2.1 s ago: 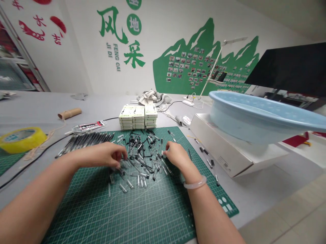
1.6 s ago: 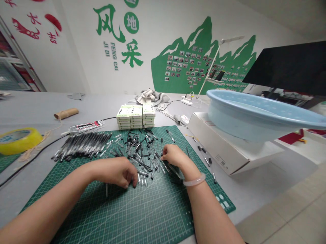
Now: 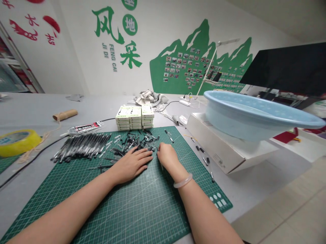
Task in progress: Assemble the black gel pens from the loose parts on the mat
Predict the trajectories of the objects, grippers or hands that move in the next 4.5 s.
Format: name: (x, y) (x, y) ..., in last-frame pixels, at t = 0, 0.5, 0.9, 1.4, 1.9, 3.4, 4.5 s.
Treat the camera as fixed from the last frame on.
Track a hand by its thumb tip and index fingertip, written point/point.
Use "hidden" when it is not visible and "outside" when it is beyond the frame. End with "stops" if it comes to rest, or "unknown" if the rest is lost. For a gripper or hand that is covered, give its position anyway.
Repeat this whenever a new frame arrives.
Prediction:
black gel pen: hidden hidden hidden (167, 137) (166, 134) (154, 137) (159, 136)
left hand: (147, 167)/(155, 159) (146, 165)/(152, 161) (157, 169)/(162, 166) (153, 166)/(153, 169) (143, 151)/(144, 153) (123, 136)/(125, 135) (140, 136)/(139, 135)
right hand: (161, 151)/(160, 150) (154, 147)/(156, 142) (159, 146)/(158, 145) (165, 144)/(167, 140) (161, 139)/(161, 141) (153, 140)/(152, 140) (158, 138)/(157, 139)

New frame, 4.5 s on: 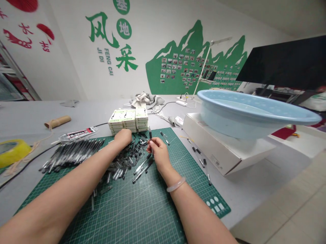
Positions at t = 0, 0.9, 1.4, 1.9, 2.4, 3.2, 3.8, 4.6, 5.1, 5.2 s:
black gel pen: (151, 140) (139, 148) (137, 150) (136, 152) (135, 150) (134, 149) (134, 142) (67, 143) hidden hidden
left hand: (134, 140)/(132, 139) (128, 138)/(127, 136) (130, 141)/(130, 139) (129, 141)/(130, 139) (130, 141)/(130, 139) (129, 141)/(130, 140) (136, 144)/(139, 144) (77, 146)/(69, 149) (79, 138)/(74, 139) (89, 134)/(88, 134)
right hand: (150, 142)/(150, 143) (139, 152)/(137, 153) (136, 151)/(138, 152) (138, 147)/(136, 153) (136, 150)/(137, 153) (136, 149)/(134, 154) (138, 146)/(135, 150) (149, 144)/(149, 143) (153, 150)/(147, 148) (149, 155)/(144, 154)

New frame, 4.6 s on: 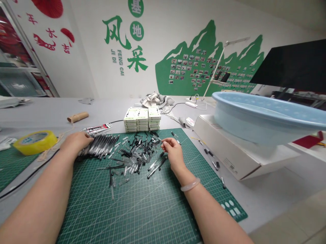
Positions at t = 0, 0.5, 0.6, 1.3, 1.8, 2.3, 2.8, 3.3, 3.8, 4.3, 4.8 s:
clear pen barrel with black grip: hidden hidden hidden hidden (157, 152) (167, 134) (172, 137) (170, 135) (157, 147) (154, 149) (152, 152)
thin pen refill: hidden hidden hidden hidden hidden hidden hidden hidden (138, 145) (141, 131) (136, 127)
left hand: (96, 140)/(90, 142) (99, 133)/(94, 133) (109, 129)/(107, 129) (144, 154)/(147, 155) (143, 155)/(146, 156) (125, 140)/(127, 140) (113, 158)/(118, 159) (113, 151)/(116, 150) (136, 150)/(139, 152) (145, 136)/(146, 139) (139, 128)/(141, 132)
right hand: (164, 142)/(163, 141) (166, 148)/(160, 146) (162, 154)/(157, 152) (165, 153)/(162, 152) (167, 151)/(165, 151) (172, 139)/(170, 138) (171, 139)/(170, 135) (170, 138)/(168, 136) (158, 148)/(155, 150) (155, 149)/(152, 151) (152, 152)/(149, 156)

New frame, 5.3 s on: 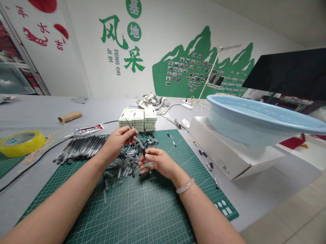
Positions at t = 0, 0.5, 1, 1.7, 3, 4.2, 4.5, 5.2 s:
clear pen barrel with black grip: (145, 155) (148, 150) (154, 143) (164, 142) (147, 146) (146, 148) stops
pile of loose pen parts: (129, 160) (129, 160) (129, 160) (138, 156) (132, 161) stops
left hand: (136, 130)/(137, 134) (145, 140)/(148, 143) (125, 137)/(127, 138) (143, 151)/(146, 143) (139, 140)/(139, 138) (142, 144)/(143, 142) stops
right hand: (146, 156)/(143, 160) (149, 150)/(144, 150) (156, 143)/(151, 143) (165, 139)/(161, 139) (149, 149)/(146, 147) (146, 150)/(146, 153) stops

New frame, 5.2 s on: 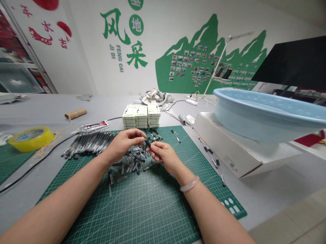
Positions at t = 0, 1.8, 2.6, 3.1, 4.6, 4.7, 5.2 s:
pile of loose pen parts: (133, 159) (133, 159) (139, 152) (140, 153) (133, 157) stops
right hand: (151, 145)/(148, 151) (163, 139)/(162, 140) (152, 154)/(149, 144) (155, 150)/(152, 146) (167, 143)/(166, 143) (168, 143)/(167, 143) (164, 143)/(163, 144)

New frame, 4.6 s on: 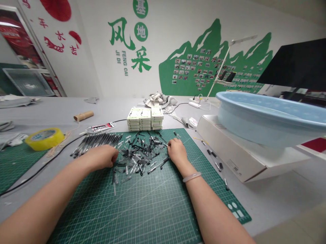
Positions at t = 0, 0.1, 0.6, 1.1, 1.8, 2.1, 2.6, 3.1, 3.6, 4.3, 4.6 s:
clear pen barrel with black grip: (165, 144) (164, 144) (162, 146) (150, 151) (148, 150) (147, 150) (155, 143) (157, 141) stops
thin pen refill: hidden hidden (116, 139) (136, 130) (131, 126) (137, 130) hidden hidden hidden hidden hidden
left hand: (109, 163)/(113, 164) (109, 165)/(114, 165) (113, 146)/(113, 146) (143, 140)/(144, 138) (138, 128)/(139, 129) (142, 133)/(144, 134) (126, 147)/(127, 147) (116, 148)/(119, 148) (117, 146)/(119, 146) (143, 140)/(144, 140) (143, 142)/(144, 142)
right hand: (170, 145)/(169, 146) (171, 146)/(170, 145) (167, 145)/(166, 146) (148, 154)/(148, 152) (147, 152)/(145, 152) (147, 153)/(144, 153) (156, 146)/(152, 142) (159, 143)/(155, 141) stops

